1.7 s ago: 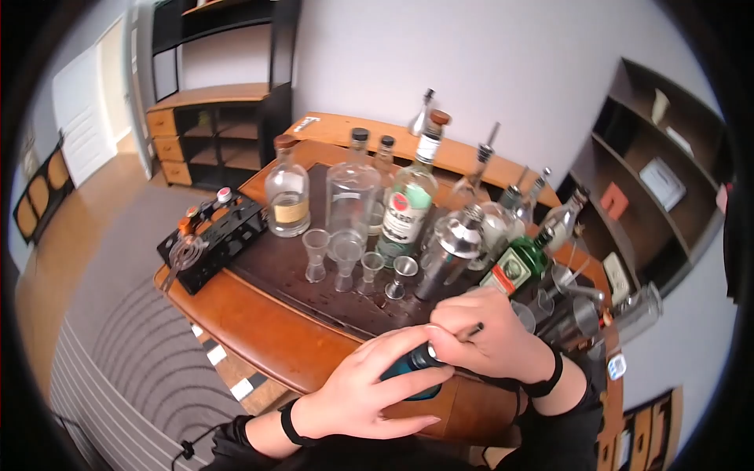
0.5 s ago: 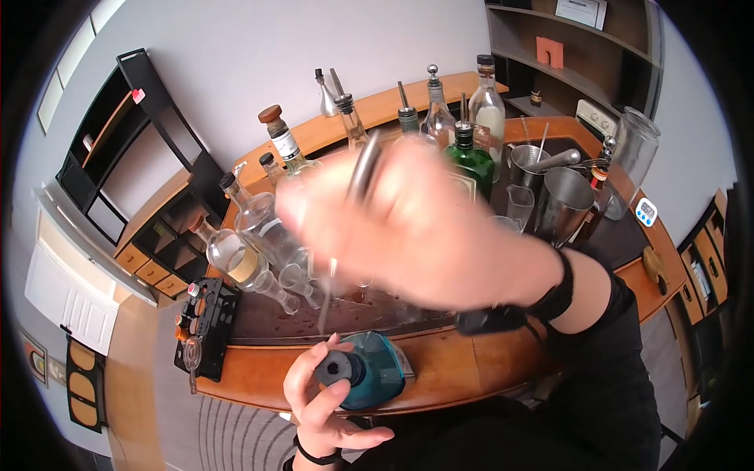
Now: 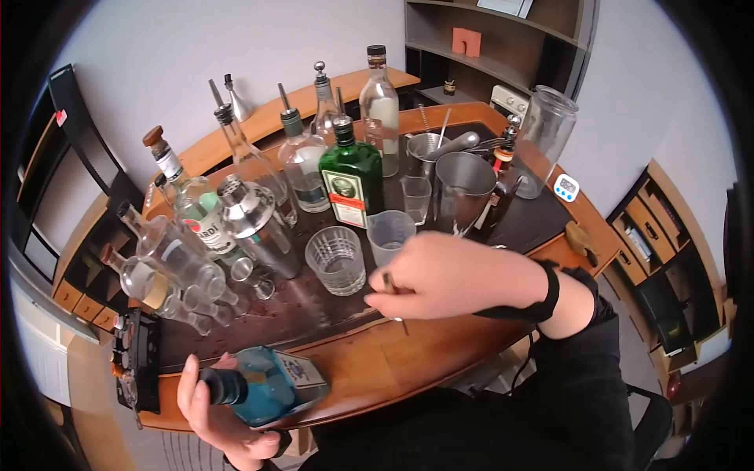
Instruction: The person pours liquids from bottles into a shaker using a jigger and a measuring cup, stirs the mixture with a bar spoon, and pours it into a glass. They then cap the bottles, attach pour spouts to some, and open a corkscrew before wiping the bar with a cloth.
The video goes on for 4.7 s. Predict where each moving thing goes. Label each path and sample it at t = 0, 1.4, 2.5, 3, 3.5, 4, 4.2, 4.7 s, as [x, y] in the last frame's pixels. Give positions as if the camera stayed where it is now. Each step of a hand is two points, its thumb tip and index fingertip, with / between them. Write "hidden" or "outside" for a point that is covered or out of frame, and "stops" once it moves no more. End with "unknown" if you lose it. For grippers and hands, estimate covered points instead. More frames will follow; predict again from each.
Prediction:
metal pour spout: [392, 294] [445, 299] stops
waiter's corkscrew: hidden [451, 267] [146, 366] [156, 382] [160, 393] [149, 396] [146, 391] [173, 384]
left hand: [279, 443]/[189, 382] [299, 418]/[211, 361] [297, 416]/[221, 359] [292, 419]/[223, 365] [291, 419]/[224, 366] [272, 432]/[183, 385] outside/[126, 450] [196, 416]/[130, 365]
right hand: [376, 300]/[414, 301] [466, 268]/[461, 252] [170, 370]/[141, 361] [173, 375]/[140, 373] [200, 419]/[129, 369] [190, 424]/[115, 365] [199, 413]/[113, 347] [271, 445]/[193, 402]

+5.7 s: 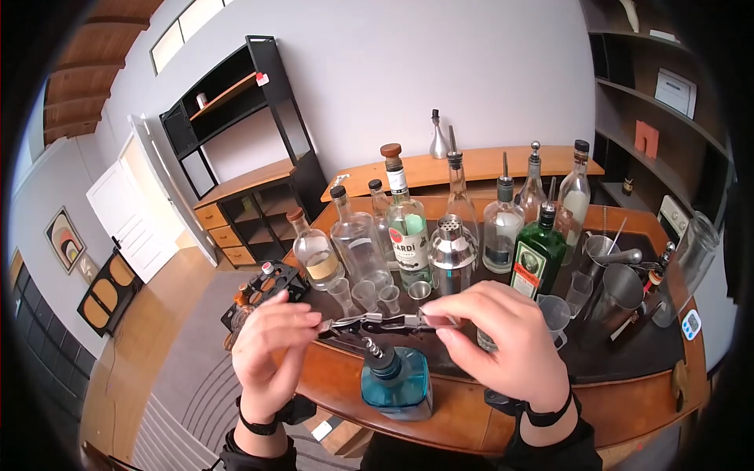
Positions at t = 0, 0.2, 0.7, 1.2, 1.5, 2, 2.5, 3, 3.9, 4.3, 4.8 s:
waiter's corkscrew: [379, 323] [376, 351] [368, 333] [383, 331] [357, 350] [368, 349] [390, 344] [382, 327] [381, 358] [397, 327] [370, 373]
left hand: [311, 336]/[314, 334] [318, 325]/[325, 310] [361, 413]/[375, 305] [319, 338]/[340, 308] [347, 349]/[370, 295] [354, 377]/[375, 325] [325, 341]/[372, 335] [340, 355]/[387, 321] [340, 343]/[379, 335] [367, 363]/[384, 362] [342, 357]/[372, 357]
right hand: [439, 335]/[441, 317] [419, 391]/[424, 374] [415, 378]/[391, 344] [443, 343]/[437, 334] [387, 431]/[348, 410] [438, 318]/[422, 263] [479, 303]/[475, 241] stops

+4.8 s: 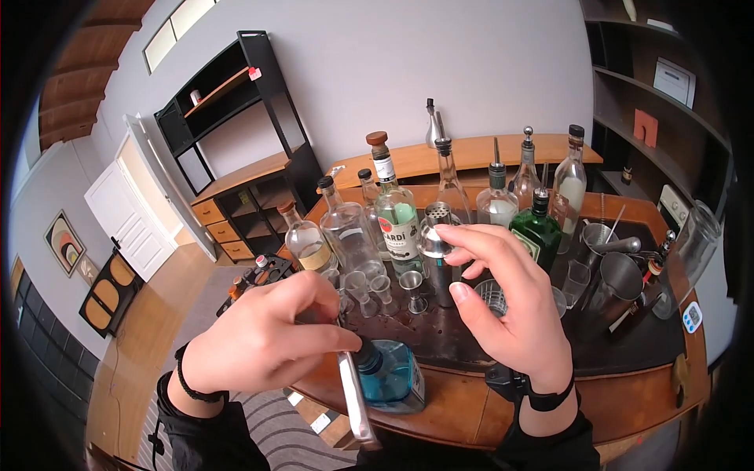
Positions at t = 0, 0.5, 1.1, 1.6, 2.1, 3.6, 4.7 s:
waiter's corkscrew: [346, 365] [381, 341] [366, 324] [349, 369] [388, 337] [365, 378] [320, 340]
blue gin bottle: [388, 377] [388, 377] [388, 377] [388, 377] [388, 377] [388, 377] [373, 386]
left hand: [319, 349]/[348, 349] [324, 340]/[361, 336] [343, 365]/[355, 362] [336, 360]/[364, 367] [334, 347]/[365, 344] [350, 374]/[351, 349] [376, 416]/[382, 346]

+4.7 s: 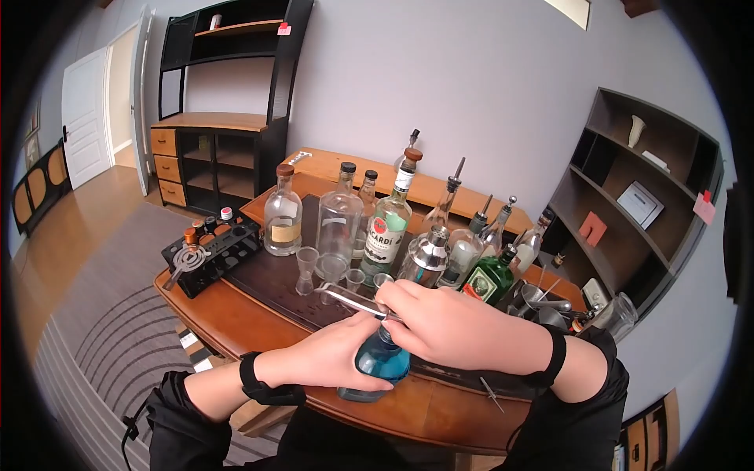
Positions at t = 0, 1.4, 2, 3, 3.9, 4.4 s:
waiter's corkscrew: [371, 309] [359, 304] [370, 312] [376, 319] [385, 308] [423, 323]
left hand: [385, 391]/[394, 328] [370, 391]/[366, 320] [308, 301]/[326, 267] [372, 335]/[364, 313] [374, 326]/[367, 304] [394, 394]/[408, 337]
right hand: [389, 331]/[393, 310] [378, 321]/[392, 304] [400, 321]/[393, 286] [418, 321]/[390, 301] [426, 313]/[416, 291] [415, 316]/[393, 284]

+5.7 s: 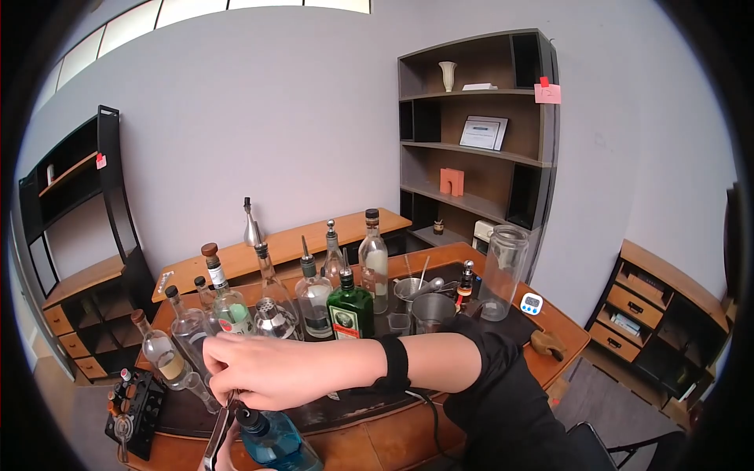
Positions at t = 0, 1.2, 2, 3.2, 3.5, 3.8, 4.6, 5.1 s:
waiter's corkscrew: [224, 422] [268, 400] [226, 418] [238, 420] [215, 389] [222, 413] [212, 394] [248, 418]
left hand: outside/[238, 416] [291, 460]/[261, 396] outside/[253, 401] [278, 467]/[264, 421] [281, 465]/[250, 402] [282, 468]/[249, 400] [277, 464]/[250, 403] [279, 463]/[249, 399]
right hand: [243, 398]/[227, 399] [270, 397]/[274, 385] [246, 397]/[250, 396] [239, 413]/[247, 386] [250, 400]/[230, 388] [250, 393]/[226, 396] [244, 390]/[232, 388] [238, 398]/[243, 391]

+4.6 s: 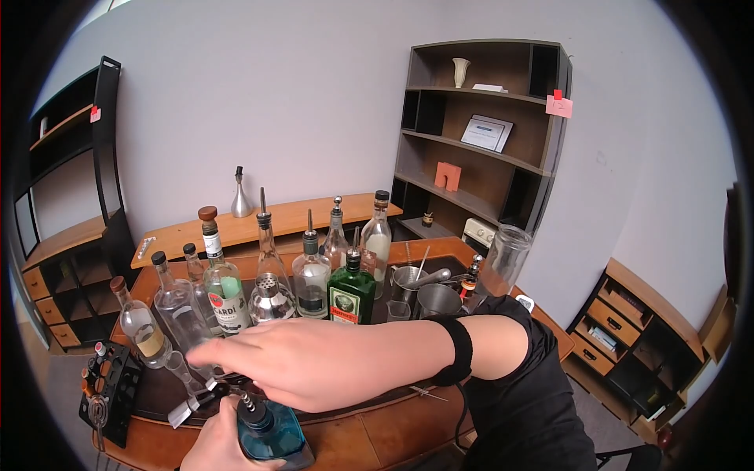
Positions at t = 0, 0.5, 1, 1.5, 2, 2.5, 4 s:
waiter's corkscrew: [218, 392] [266, 421] [237, 412] [239, 416] [215, 390] [316, 335] [338, 406]
left hand: [279, 463]/[248, 393] [282, 463]/[249, 389] [280, 463]/[252, 398] [283, 463]/[252, 394] [283, 467]/[241, 390] [286, 463]/[249, 405] [289, 463]/[219, 396]
right hand: [258, 386]/[244, 383] [255, 398]/[258, 388] [254, 386]/[240, 377] [260, 398]/[256, 382] [252, 379]/[205, 359] [347, 349]/[327, 330] [373, 403]/[360, 397]

